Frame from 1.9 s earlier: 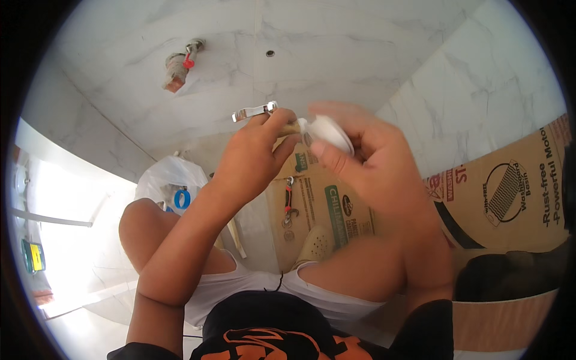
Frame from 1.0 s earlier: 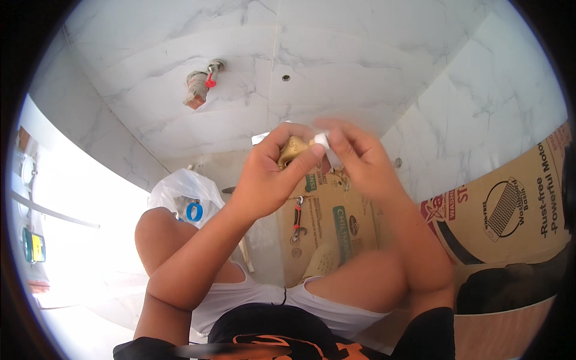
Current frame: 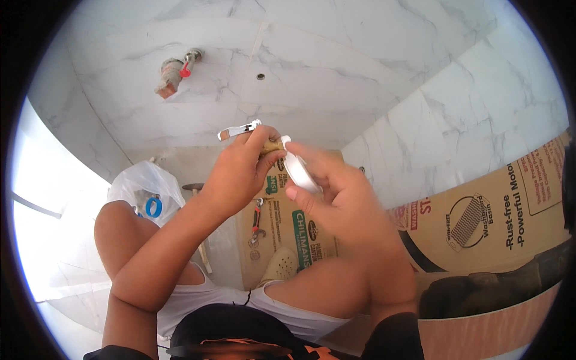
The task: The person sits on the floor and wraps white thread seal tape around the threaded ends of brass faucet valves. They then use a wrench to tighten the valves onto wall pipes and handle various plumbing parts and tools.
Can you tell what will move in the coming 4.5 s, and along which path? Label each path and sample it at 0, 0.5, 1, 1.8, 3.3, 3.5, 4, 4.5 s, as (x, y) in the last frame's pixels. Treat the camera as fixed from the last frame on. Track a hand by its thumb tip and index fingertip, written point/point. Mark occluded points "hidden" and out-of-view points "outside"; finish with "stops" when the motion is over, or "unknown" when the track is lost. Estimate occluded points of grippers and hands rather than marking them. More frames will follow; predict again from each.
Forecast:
brass faucet with chrome lever: (265, 146) (285, 184) (257, 141) (256, 133) (253, 130) (253, 130) (246, 128) (261, 143)
white thread seal tape roll: (301, 174) (323, 130) (309, 148) (289, 174) hidden hidden (297, 176) (313, 171)
left hand: (279, 154)/(273, 138) (295, 196)/(295, 177) (286, 143)/(281, 140) (262, 128)/(265, 131) (263, 130)/(270, 129) (262, 131)/(271, 125) (271, 132)/(259, 123) (276, 157)/(273, 141)
right hand: (292, 192)/(293, 149) (325, 128)/(322, 102) (296, 145)/(284, 131) (276, 167)/(279, 145) (288, 142)/(277, 132) (286, 148)/(281, 135) (284, 187)/(284, 153) (302, 183)/(296, 144)

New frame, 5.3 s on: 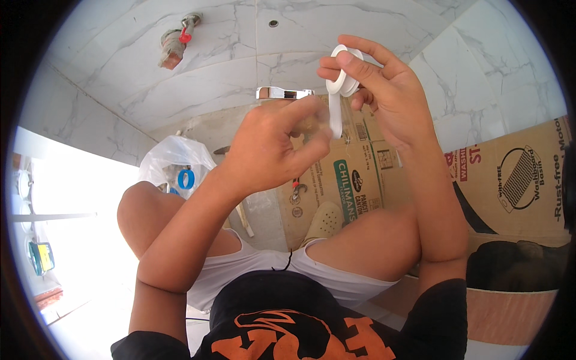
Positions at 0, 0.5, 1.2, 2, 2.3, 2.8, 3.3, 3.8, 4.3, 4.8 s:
brass faucet with chrome lever: (297, 117) (302, 124) (288, 94) (288, 99) (284, 84) (280, 96) (273, 81) (270, 83) (291, 112) (279, 93)
white thread seal tape roll: (345, 71) (373, 51) (325, 82) (326, 90) (327, 93) (331, 75) (315, 96) (318, 106) (324, 74) (318, 79)
left hand: (324, 135)/(318, 120) (330, 133)/(319, 126) (295, 86)/(299, 101) (298, 98)/(301, 103) (278, 73)/(288, 85) (308, 91)/(307, 83) (295, 81)/(292, 77) (291, 89)/(281, 75) (320, 133)/(312, 113) (310, 89)/(306, 78)
right hand: (347, 57)/(342, 41) (399, 35)/(379, 17) (318, 82)/(308, 64) (311, 87)/(296, 81) (310, 101)/(299, 73) (322, 91)/(314, 73) (307, 108)/(308, 73) (311, 117)/(305, 81) (325, 61)/(322, 48) (308, 76)/(302, 61)

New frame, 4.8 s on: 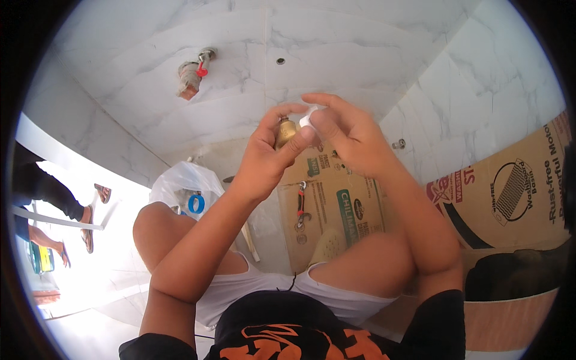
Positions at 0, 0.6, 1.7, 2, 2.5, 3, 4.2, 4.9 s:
brass faucet with chrome lever: (287, 131) (283, 136) (158, 67) (262, 121) (249, 115) (233, 104) (231, 135) (243, 140)
white thread seal tape roll: (320, 119) hidden hidden hidden hidden hidden hidden (295, 139)
left hand: (313, 129)/(310, 118) (304, 129)/(304, 123) (183, 48)/(175, 43) (278, 112)/(272, 108) (258, 111)/(256, 105) (248, 100)/(239, 92) (245, 137)/(237, 134) (256, 148)/(248, 141)
right hand: (311, 117)/(307, 102) (314, 134)/(308, 110) (318, 151)/(322, 145) (341, 184)/(344, 182) (274, 98)/(273, 89) (256, 87)/(258, 71) (283, 72)/(284, 70) (286, 71)/(290, 74)

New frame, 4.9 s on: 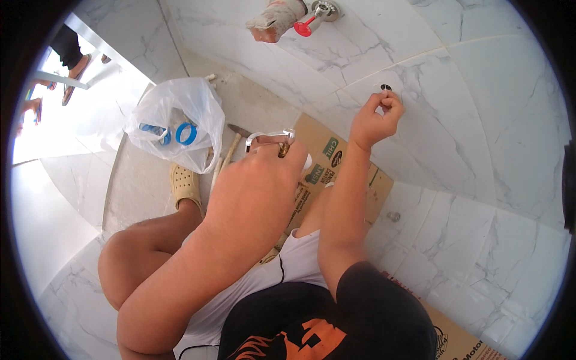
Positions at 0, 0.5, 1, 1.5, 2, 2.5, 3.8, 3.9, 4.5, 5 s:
brass faucet with chrome lever: (284, 151) (271, 142) (281, 146) (281, 148) (282, 145) (283, 154) (318, 139) (316, 126) (332, 137) (351, 165)
left hand: (291, 174)/(288, 158) (285, 169)/(282, 153) (288, 175)/(286, 158) (288, 175)/(286, 158) (289, 171)/(287, 157) (292, 177)/(290, 161) (338, 160)/(340, 153) (338, 140)/(340, 138) (332, 121)/(343, 124) (317, 171)/(321, 165)
right hand: (380, 94)/(382, 102) (377, 99)/(390, 106) (386, 88)/(394, 97) (370, 112)/(374, 113) (362, 112)/(366, 106) (380, 99)/(379, 96) (343, 56)/(350, 62) (344, 91)/(354, 93) (311, 145)/(325, 144) (344, 169)/(345, 163)

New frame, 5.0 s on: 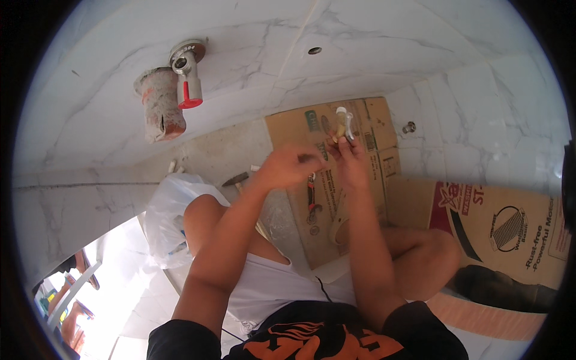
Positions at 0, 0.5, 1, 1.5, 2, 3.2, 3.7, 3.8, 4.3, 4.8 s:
brass faucet with chrome lever: (342, 130) (323, 132) (327, 140) (324, 116) (328, 66) (322, 71) (313, 70) (319, 68) (326, 64) (329, 62)
left hand: (321, 165)/(319, 153) (304, 126)/(306, 113) (307, 139)/(312, 126) (296, 116)/(292, 109) (301, 117)/(286, 109) (295, 69)/(307, 72) (299, 55)/(311, 57) (303, 54)/(315, 55) (312, 51)/(328, 51) (317, 55)/(331, 52)
right hand: (339, 139)/(335, 131) (325, 143)/(322, 131) (334, 140)/(326, 137) (321, 118)/(333, 110) (324, 72)/(338, 61) (334, 66)/(324, 66) (324, 90)/(355, 72) (316, 100)/(354, 71) (318, 79)/(338, 61) (333, 73)/(345, 66)

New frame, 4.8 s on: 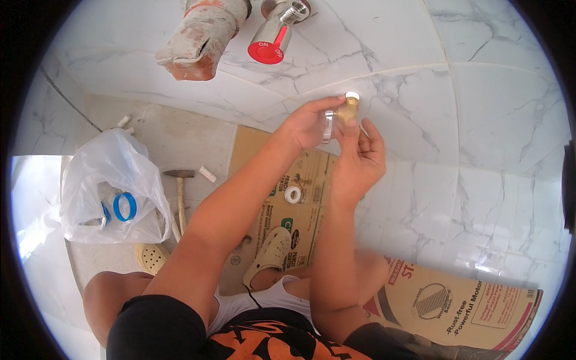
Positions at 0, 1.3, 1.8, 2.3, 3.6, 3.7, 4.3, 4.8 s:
left hand: (340, 97)/(350, 102) (345, 96)/(360, 105) (345, 94)/(361, 101) (345, 94)/(359, 104) (366, 100)/(363, 116) (346, 92)/(369, 110) (359, 106)/(343, 115) (313, 97)/(352, 100)
right hand: (355, 122)/(361, 121) (359, 114)/(363, 116) (348, 137)/(393, 127) (343, 123)/(374, 113) (384, 147)/(398, 141) (381, 145)/(398, 137) (378, 154)/(387, 146) (355, 168)/(356, 162)

